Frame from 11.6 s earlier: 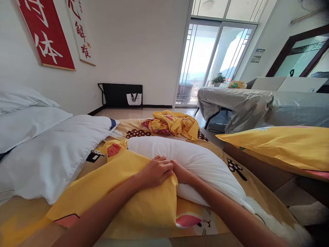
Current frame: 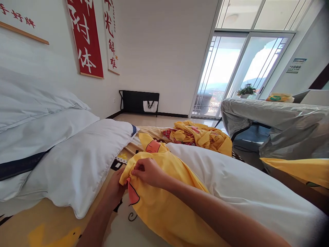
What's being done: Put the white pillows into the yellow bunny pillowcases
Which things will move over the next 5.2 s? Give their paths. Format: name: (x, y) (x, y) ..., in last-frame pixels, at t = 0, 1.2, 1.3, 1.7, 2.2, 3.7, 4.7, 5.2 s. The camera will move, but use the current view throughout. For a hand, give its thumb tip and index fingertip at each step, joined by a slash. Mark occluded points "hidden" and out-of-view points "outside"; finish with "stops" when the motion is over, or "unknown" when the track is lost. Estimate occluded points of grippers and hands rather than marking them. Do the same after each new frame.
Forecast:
white pillow: (242, 185) (254, 195) (254, 195) (254, 195) outside outside outside outside
yellow bunny pillowcase: (170, 198) (162, 181) (162, 181) (167, 183) (192, 173) (186, 204) (172, 207) (165, 211)
left hand: (132, 173)/(133, 172) (126, 169)/(130, 160) (126, 169)/(129, 162) (129, 170)/(131, 169) unknown
right hand: (132, 173)/(136, 175) (179, 200)/(184, 207) (179, 209)/(185, 215) (176, 227)/(174, 221) (239, 228)/(229, 228) (239, 229)/(228, 224) (209, 191)/(216, 189) (222, 213)/(224, 208)

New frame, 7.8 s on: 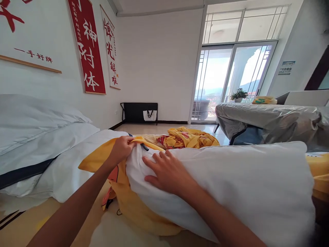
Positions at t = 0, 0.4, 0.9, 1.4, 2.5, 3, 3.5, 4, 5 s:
white pillow: (224, 185) (221, 184) (223, 184) (238, 193) (231, 188) (221, 195) (230, 190) (214, 195) (226, 198)
yellow bunny pillowcase: (123, 189) (130, 183) (135, 186) (133, 170) (138, 170) (137, 166) (142, 166) (139, 167) (149, 174)
left hand: (136, 142)/(138, 144) (155, 143)/(159, 145) (149, 149)/(152, 144) (164, 146)/(165, 143) (175, 149)/(175, 148) (174, 147)/(175, 146) (196, 154)/(196, 152) (174, 153)/(172, 155) (125, 149)/(127, 151)
right hand: (146, 179)/(144, 160) (146, 167)/(148, 153) (154, 170)/(154, 154) (149, 179)/(150, 168) (179, 162)/(177, 156) (184, 167)/(181, 157) (177, 163)/(172, 160) (198, 153)/(191, 145) (174, 133)/(178, 139)

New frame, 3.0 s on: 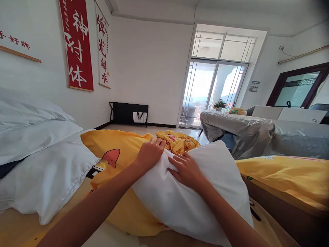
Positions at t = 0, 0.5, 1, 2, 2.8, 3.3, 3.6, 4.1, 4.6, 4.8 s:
white pillow: (198, 193) (206, 188) (192, 193) (201, 196) (204, 203) (206, 195) (207, 194) (207, 194) (206, 190) (203, 189)
yellow bunny pillowcase: (121, 168) (126, 167) (123, 168) (132, 176) (146, 174) (142, 167) (142, 168) (144, 164) (145, 163) (139, 167)
left hand: (159, 149)/(161, 148) (179, 156)/(179, 154) (159, 155)/(157, 157) (109, 150)/(111, 152) (105, 164)/(111, 165) (94, 160)/(99, 167) (97, 166)/(104, 165) (107, 157)/(111, 156) (102, 161)/(104, 161) (95, 172)/(99, 169)
right hand: (168, 168)/(165, 159) (162, 165)/(157, 162) (180, 155)/(175, 148) (160, 136)/(163, 141) (182, 127)/(185, 133) (184, 133)/(186, 140) (183, 138)/(188, 146) (181, 138)/(187, 147) (189, 130)/(190, 136) (182, 136)/(184, 145)

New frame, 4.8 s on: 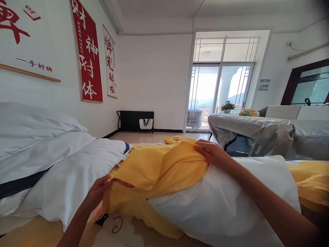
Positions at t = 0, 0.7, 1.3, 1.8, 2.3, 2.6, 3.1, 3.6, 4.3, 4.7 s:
white pillow: (224, 199) (229, 206) (236, 198) (236, 199) (234, 195) (238, 198) (241, 201) (242, 200) (245, 202) (236, 196)
yellow bunny pillowcase: (154, 175) (150, 177) (145, 177) (149, 185) (148, 185) (148, 187) (147, 190) (144, 188) (146, 191) (148, 191)
left hand: (114, 180)/(117, 177) (113, 143)/(114, 150) (129, 161)/(126, 158) (116, 154)/(115, 155) (119, 175)/(118, 175) (121, 161)/(118, 162) (124, 142)/(125, 146) (130, 156)/(127, 159) (123, 146)/(120, 151) (130, 148)/(129, 151)
right hand: (195, 143)/(198, 152) (184, 148)/(188, 156) (160, 164)/(154, 167) (137, 159)/(138, 156) (136, 156)/(135, 152) (138, 160)/(140, 161) (143, 155)/(141, 157) (137, 165)/(142, 166) (142, 157)/(143, 161) (129, 165)/(123, 161)

